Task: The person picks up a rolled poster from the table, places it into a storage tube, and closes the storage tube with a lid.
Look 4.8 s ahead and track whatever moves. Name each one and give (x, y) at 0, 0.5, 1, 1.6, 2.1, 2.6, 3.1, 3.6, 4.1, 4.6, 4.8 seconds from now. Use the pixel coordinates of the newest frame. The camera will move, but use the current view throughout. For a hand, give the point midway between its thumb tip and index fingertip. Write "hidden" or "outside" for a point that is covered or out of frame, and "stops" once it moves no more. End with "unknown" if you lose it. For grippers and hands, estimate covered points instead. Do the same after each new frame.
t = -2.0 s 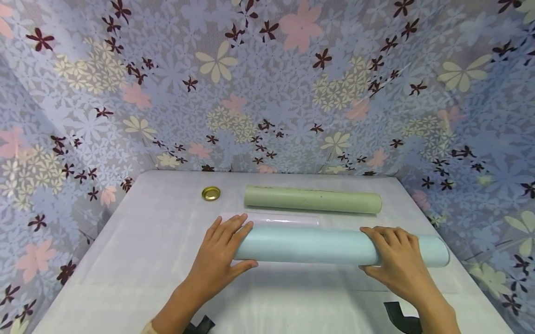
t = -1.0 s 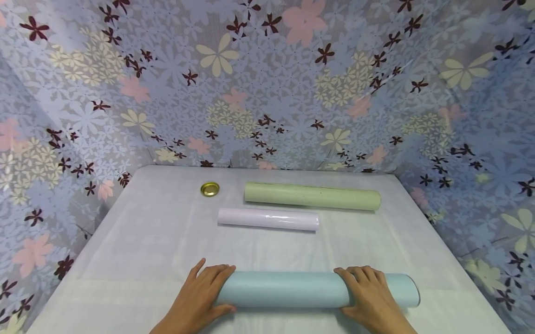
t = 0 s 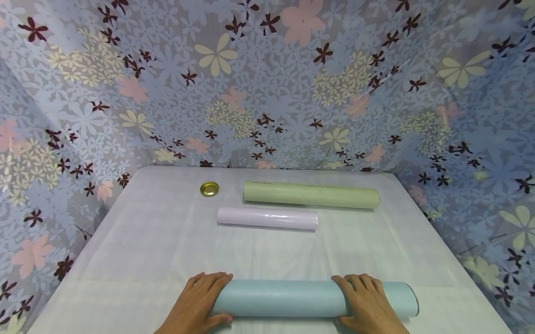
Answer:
left hand: (240, 294) (241, 294) (237, 272) (242, 230) (249, 219) (250, 209) (254, 205) (259, 213) stops
right hand: (340, 297) (341, 293) (352, 266) (359, 224) (350, 202) (341, 195) (340, 191) (340, 191) (336, 192) (332, 194) (330, 195)

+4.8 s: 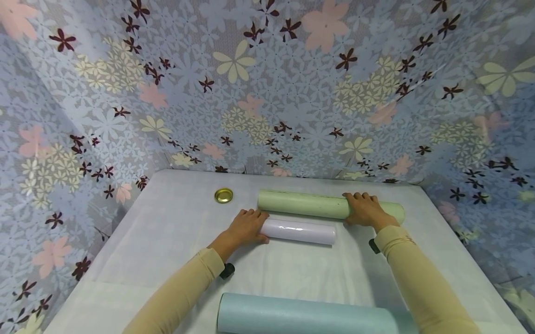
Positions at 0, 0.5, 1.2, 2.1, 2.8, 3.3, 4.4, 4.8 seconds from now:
light green storage tube: (330, 206) (330, 206) (330, 206) (330, 206) (339, 206) (348, 202) (364, 203) (373, 202)
rolled white poster: (285, 230) (285, 230) (285, 230) (280, 229) (273, 227) (262, 223) (239, 216) (231, 213)
left hand: (275, 228) (275, 229) (275, 227) (270, 227) (263, 226) (254, 222) (232, 214) (224, 213)
right hand: (349, 207) (349, 209) (349, 209) (349, 209) (360, 206) (369, 204) (384, 203) (391, 203)

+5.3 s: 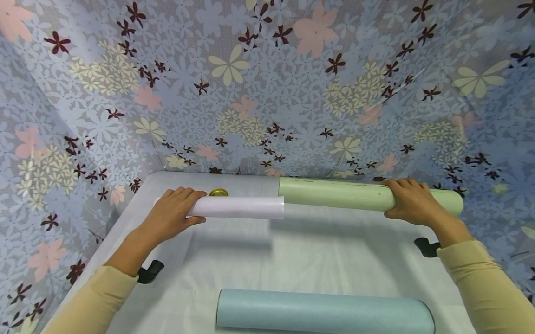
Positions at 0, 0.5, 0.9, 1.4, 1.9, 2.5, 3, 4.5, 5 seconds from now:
light green storage tube: (370, 197) (377, 199) (379, 201) (379, 204) (378, 205) (375, 203) (374, 203) (368, 204) (365, 204)
rolled white poster: (220, 207) (216, 204) (213, 200) (214, 199) (217, 199) (220, 200) (223, 201) (234, 200) (238, 200)
left hand: (213, 208) (208, 205) (206, 202) (207, 201) (211, 201) (212, 202) (213, 203) (227, 202) (230, 201)
right hand: (388, 198) (395, 201) (396, 202) (396, 205) (396, 206) (394, 205) (393, 205) (388, 205) (386, 205)

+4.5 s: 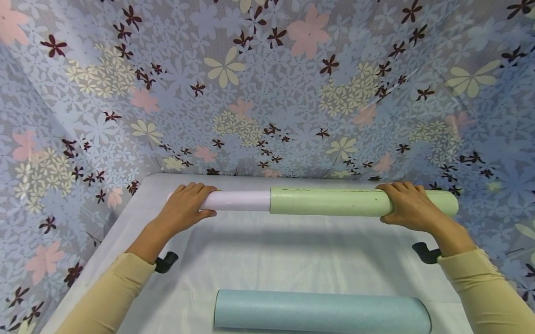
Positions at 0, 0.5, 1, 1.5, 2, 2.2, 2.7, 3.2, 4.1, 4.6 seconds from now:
light green storage tube: (364, 203) (361, 203) (359, 203) (357, 203) (355, 204) (353, 204) (351, 205) stops
rolled white poster: (232, 200) (236, 201) (241, 200) (247, 201) (253, 202) (254, 202) (252, 202) stops
left hand: (224, 202) (227, 202) (231, 202) (238, 202) (245, 203) (247, 203) (251, 203) (254, 203) (260, 204) (259, 205)
right hand: (383, 204) (382, 203) (379, 203) (378, 205) (376, 204) (375, 204) (372, 205) stops

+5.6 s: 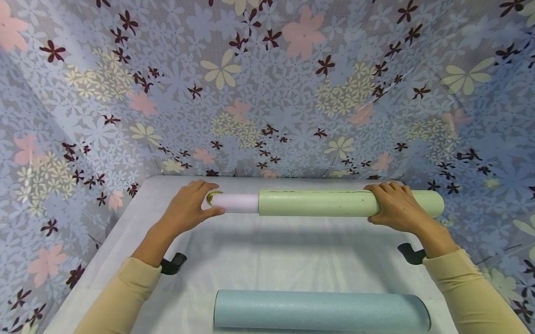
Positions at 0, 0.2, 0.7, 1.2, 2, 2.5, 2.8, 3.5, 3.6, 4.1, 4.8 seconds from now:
rolled white poster: (239, 203) (239, 203) (239, 203) (239, 204) (239, 204) (241, 206) (243, 206) (250, 204) (251, 204) (253, 205) hidden
left hand: (228, 200) (222, 200) (217, 202) (216, 202) (221, 201) (228, 201) (232, 201) (249, 200) (252, 200) (260, 200) (258, 199)

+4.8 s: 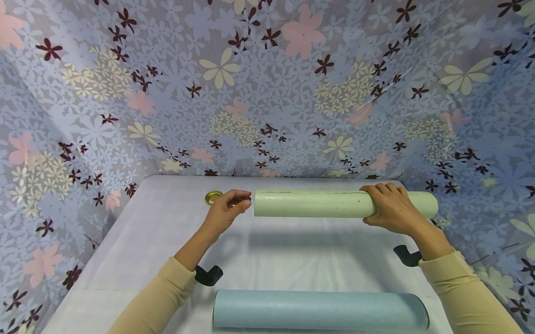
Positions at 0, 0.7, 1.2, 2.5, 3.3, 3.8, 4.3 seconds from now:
left hand: (257, 198) (233, 192) (227, 191) (227, 193) (225, 196) stops

